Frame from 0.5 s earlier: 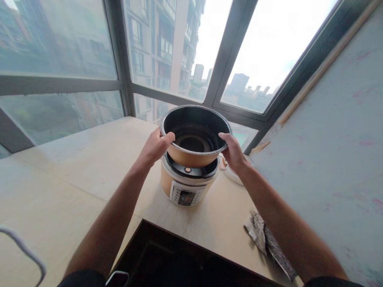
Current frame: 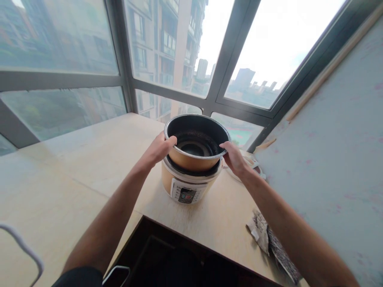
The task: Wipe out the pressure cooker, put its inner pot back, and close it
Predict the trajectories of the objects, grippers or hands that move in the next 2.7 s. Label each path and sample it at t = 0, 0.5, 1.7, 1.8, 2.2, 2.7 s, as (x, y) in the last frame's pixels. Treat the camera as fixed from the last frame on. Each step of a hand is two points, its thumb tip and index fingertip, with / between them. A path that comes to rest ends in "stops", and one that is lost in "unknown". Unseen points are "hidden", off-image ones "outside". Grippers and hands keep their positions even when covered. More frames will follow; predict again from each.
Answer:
black-lined inner pot: (197, 142) (195, 149) (193, 155) (194, 155) (194, 156) (197, 166)
gold and white pressure cooker body: (190, 181) (190, 181) (190, 181) (190, 181) (192, 178) (195, 189)
left hand: (176, 141)/(175, 140) (174, 147)/(172, 148) (170, 151)/(168, 143) (169, 149)/(169, 143) (166, 147)/(168, 144) (168, 156)/(169, 150)

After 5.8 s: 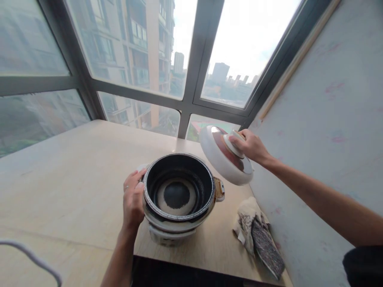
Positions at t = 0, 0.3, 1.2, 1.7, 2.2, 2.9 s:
gold and white pressure cooker body: (177, 205) (174, 214) (175, 222) stops
white and brown cooker lid: (227, 154) (207, 172) (184, 181) (180, 181) (177, 184) (175, 185)
left hand: (140, 183)/(146, 173) (135, 182)/(147, 171) (134, 183)/(140, 166) (135, 184)/(135, 165) (134, 182)/(139, 166) (135, 183)/(141, 167)
right hand: (228, 136)/(236, 140) (208, 149)/(218, 147) (179, 162)/(192, 154) (173, 164)/(187, 156) stops

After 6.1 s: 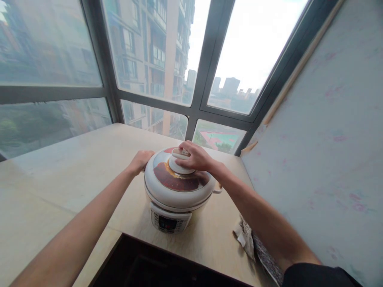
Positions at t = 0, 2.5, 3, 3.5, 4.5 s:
gold and white pressure cooker body: hidden (220, 225) (250, 225) (249, 224) (247, 220)
white and brown cooker lid: (179, 174) (225, 185) (258, 188) (258, 187) (264, 189)
right hand: (177, 161)/(179, 152) (270, 196)/(252, 185) unknown

